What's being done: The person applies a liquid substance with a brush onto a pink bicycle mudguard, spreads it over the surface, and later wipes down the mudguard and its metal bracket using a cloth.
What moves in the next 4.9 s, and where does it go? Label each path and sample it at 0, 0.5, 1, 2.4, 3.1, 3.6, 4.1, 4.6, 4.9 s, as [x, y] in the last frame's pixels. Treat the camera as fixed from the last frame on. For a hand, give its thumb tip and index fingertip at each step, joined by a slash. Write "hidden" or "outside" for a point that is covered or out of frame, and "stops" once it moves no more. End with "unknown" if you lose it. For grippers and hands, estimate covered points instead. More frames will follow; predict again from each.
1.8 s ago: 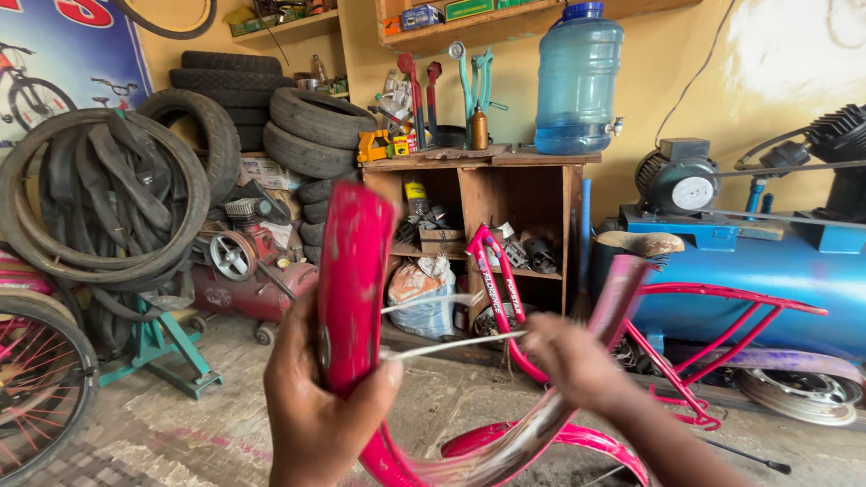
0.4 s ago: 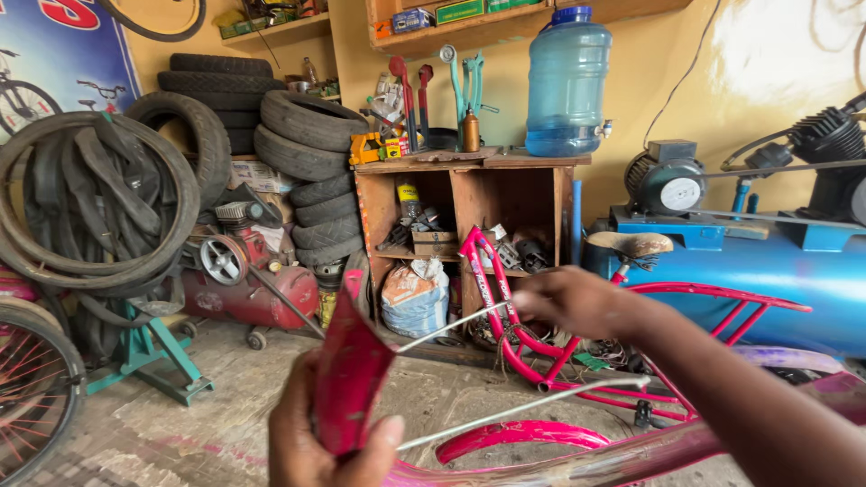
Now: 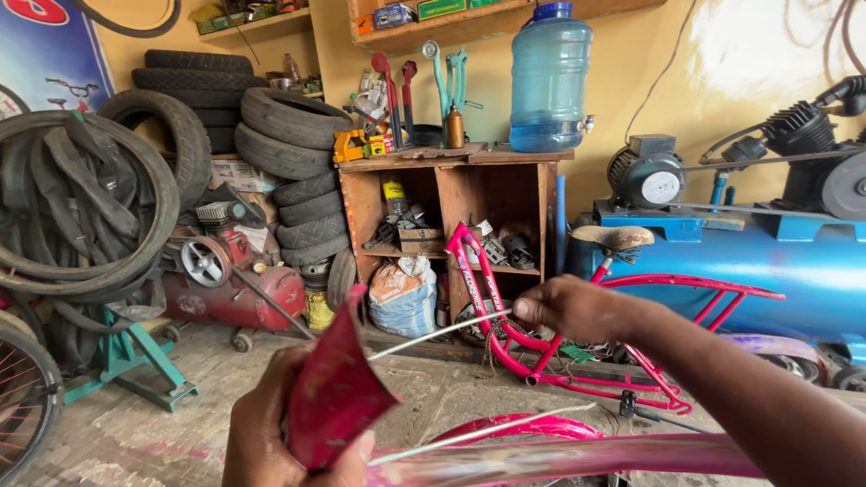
pink bicycle mudguard with wire stays: [541, 461] [519, 452] [484, 462] [434, 441] [411, 457] [343, 180] [274, 271] [308, 320] [355, 328]
left hand: [356, 435]/[333, 358] [342, 396]/[327, 349] [329, 373]/[315, 333] [248, 326]/[218, 299] [206, 307]/[179, 285] [460, 356]/[466, 349] [204, 267]/[256, 253] [307, 364]/[350, 330] [335, 344]/[371, 323]
right hand: [517, 306]/[536, 324] [527, 328]/[513, 335] [546, 385]/[557, 439] [608, 401]/[595, 358] [535, 425]/[530, 404] [434, 337]/[436, 293] [485, 448]/[522, 416] [469, 433]/[496, 372] [512, 446]/[523, 399]

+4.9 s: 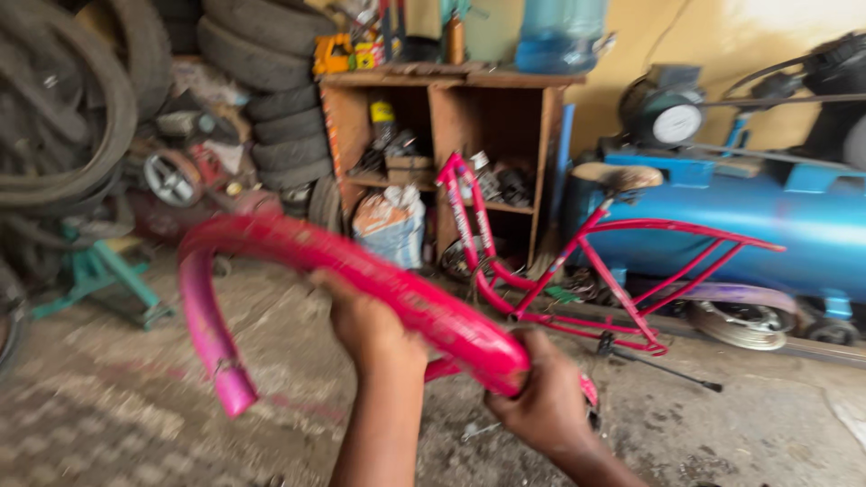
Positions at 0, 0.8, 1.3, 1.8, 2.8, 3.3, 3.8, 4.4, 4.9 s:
pink bicycle mudguard with wire stays: [332, 257] [352, 235] [309, 210] [113, 287] [179, 353] [264, 220] [380, 211] [330, 258] [320, 208]
dark green cloth: hidden hidden hidden outside outside outside [285, 346] [258, 235] [339, 249]
left hand: [309, 272]/[350, 252] [327, 188]/[351, 205] [291, 178]/[321, 184] outside outside [62, 375]/[120, 370] [264, 263]/[284, 233] [185, 37]/[213, 39] [286, 154]/[302, 149]
right hand: [491, 382]/[506, 337] [450, 372]/[483, 338] [327, 315]/[353, 286] [77, 377]/[142, 342] [180, 427]/[215, 396] [293, 309]/[319, 287] [408, 315]/[420, 292] [482, 342]/[472, 324] [425, 343]/[437, 307]

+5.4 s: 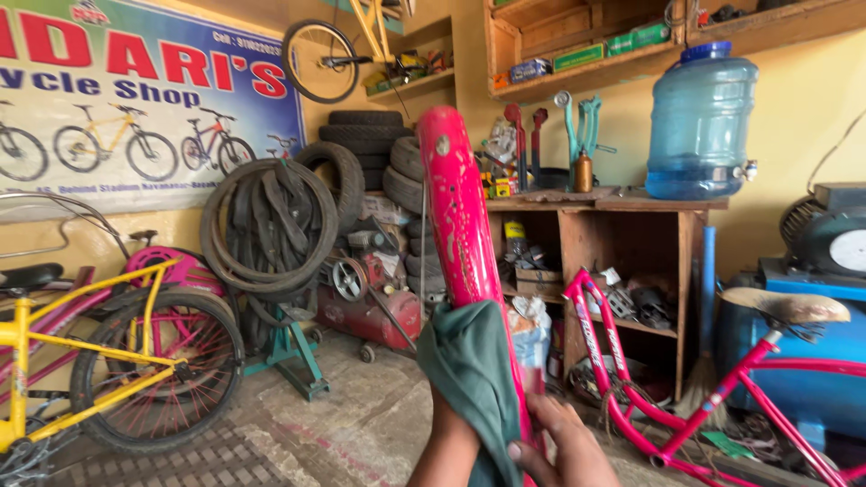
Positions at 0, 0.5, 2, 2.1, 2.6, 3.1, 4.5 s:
pink bicycle mudguard with wire stays: [474, 284] [479, 316] [587, 342] [577, 368] [614, 427] [613, 403] [556, 380]
dark green cloth: [474, 379] [470, 383] [593, 429] [601, 443] outside outside outside
left hand: [470, 324]/[481, 322] [454, 314]/[467, 312] [431, 277]/[426, 264] [428, 266]/[443, 271] [462, 383]/[454, 386] [468, 417]/[442, 345] [433, 435]/[371, 349]
right hand: [515, 447]/[525, 392] [541, 437]/[553, 392] [620, 422]/[614, 381] [620, 439]/[613, 393] [650, 474]/[644, 409] [650, 462]/[645, 401] [651, 405]/[635, 406]

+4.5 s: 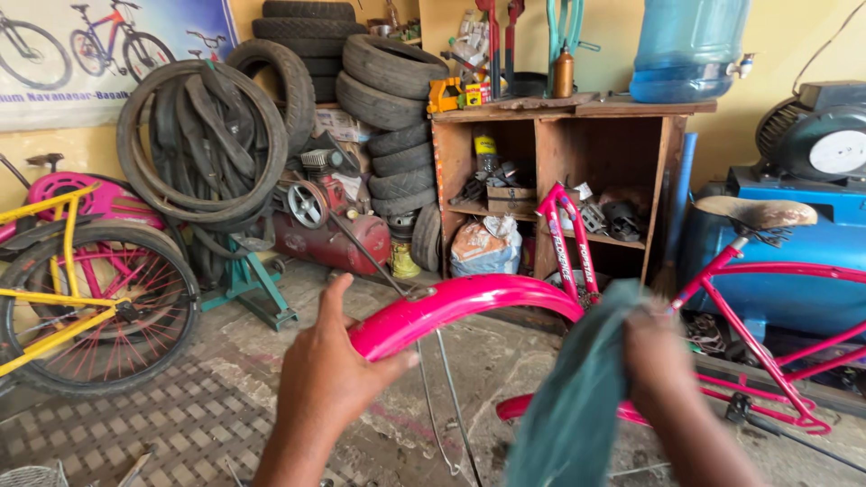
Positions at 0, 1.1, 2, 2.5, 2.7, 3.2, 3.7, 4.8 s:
pink bicycle mudguard with wire stays: [541, 295] [577, 323] [563, 307] [551, 306] [559, 307] [551, 310] [589, 332] [592, 334]
dark green cloth: [579, 392] [565, 341] [489, 361] [484, 332] [467, 357] [414, 425] [424, 416] [417, 425]
left hand: [417, 359]/[342, 274] [429, 370]/[352, 270] [277, 312]/[357, 283] [507, 363]/[443, 286] [499, 322]/[455, 329] [464, 285]/[451, 299] [482, 282]/[459, 312] [443, 294]/[422, 321]
right hand: [628, 313]/[612, 315] [434, 331]/[434, 303] [399, 397]/[356, 345] [397, 458]/[375, 441] [395, 479]/[365, 452] [517, 367]/[529, 343] [443, 420]/[448, 363] [466, 407]/[459, 357]

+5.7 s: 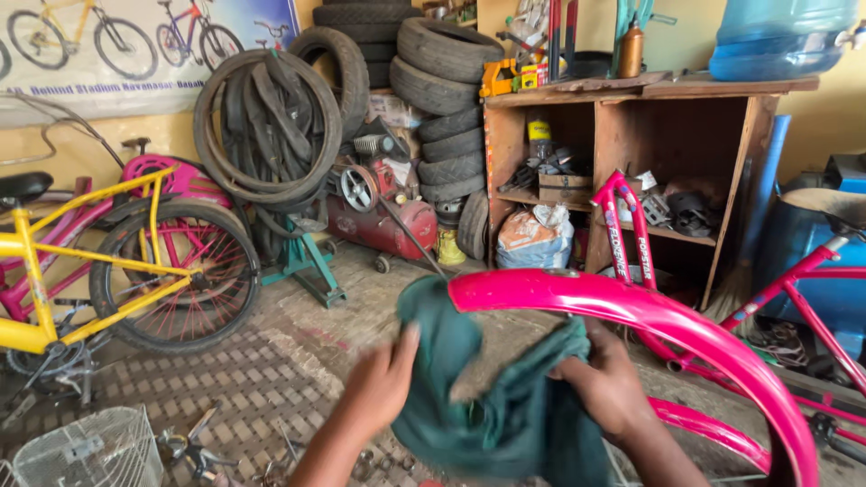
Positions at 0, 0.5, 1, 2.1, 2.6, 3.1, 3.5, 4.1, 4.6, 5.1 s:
pink bicycle mudguard with wire stays: [663, 318] [675, 334] [614, 297] [544, 337] [556, 332] [534, 326] [553, 329] [502, 341] [485, 343] [503, 306]
dark green cloth: [494, 413] [552, 419] [539, 466] [580, 405] [567, 378] [529, 433] [596, 378] [567, 458] [598, 452] [611, 417]
left hand: [423, 327]/[412, 362] [526, 343]/[488, 246] [481, 321]/[446, 293] [334, 401]/[318, 365] [357, 384]/[340, 341] [333, 391]/[319, 341] [349, 375]/[335, 327] [273, 401]/[271, 370] [263, 397]/[247, 344] [341, 364]/[310, 256]
right hand: [552, 369]/[547, 332] [542, 374]/[540, 341] [570, 447]/[560, 411] [611, 334]/[607, 334] [486, 319]/[489, 301] [571, 350]/[582, 323] [603, 334]/[602, 312] [620, 382]/[608, 367] [593, 416]/[608, 358] [596, 356]/[587, 297]

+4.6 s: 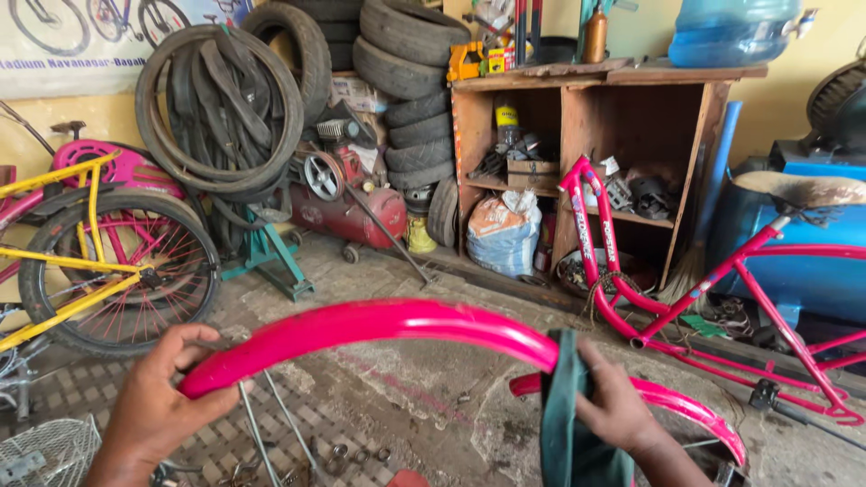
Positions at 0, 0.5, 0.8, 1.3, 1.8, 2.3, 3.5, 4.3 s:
pink bicycle mudguard with wire stays: [467, 325] [488, 287] [462, 344] [454, 354] [455, 354] [439, 328] [441, 354] [445, 316]
dark green cloth: [575, 426] [592, 393] [575, 406] [522, 394] [631, 358] [608, 377] [616, 375] [624, 384]
left hand: [237, 388]/[217, 334] [323, 350]/[286, 237] [455, 410]/[438, 336] [413, 398]/[412, 347] [427, 386]/[414, 331] [395, 384]/[380, 327] [395, 399]/[383, 342] [330, 397]/[306, 311]
right hand: [570, 393]/[584, 336] [578, 334]/[569, 277] [539, 374]/[521, 300] [556, 341]/[560, 315] [539, 323]/[545, 292] [562, 339]/[555, 234] [573, 381]/[506, 281] [591, 350]/[568, 253]

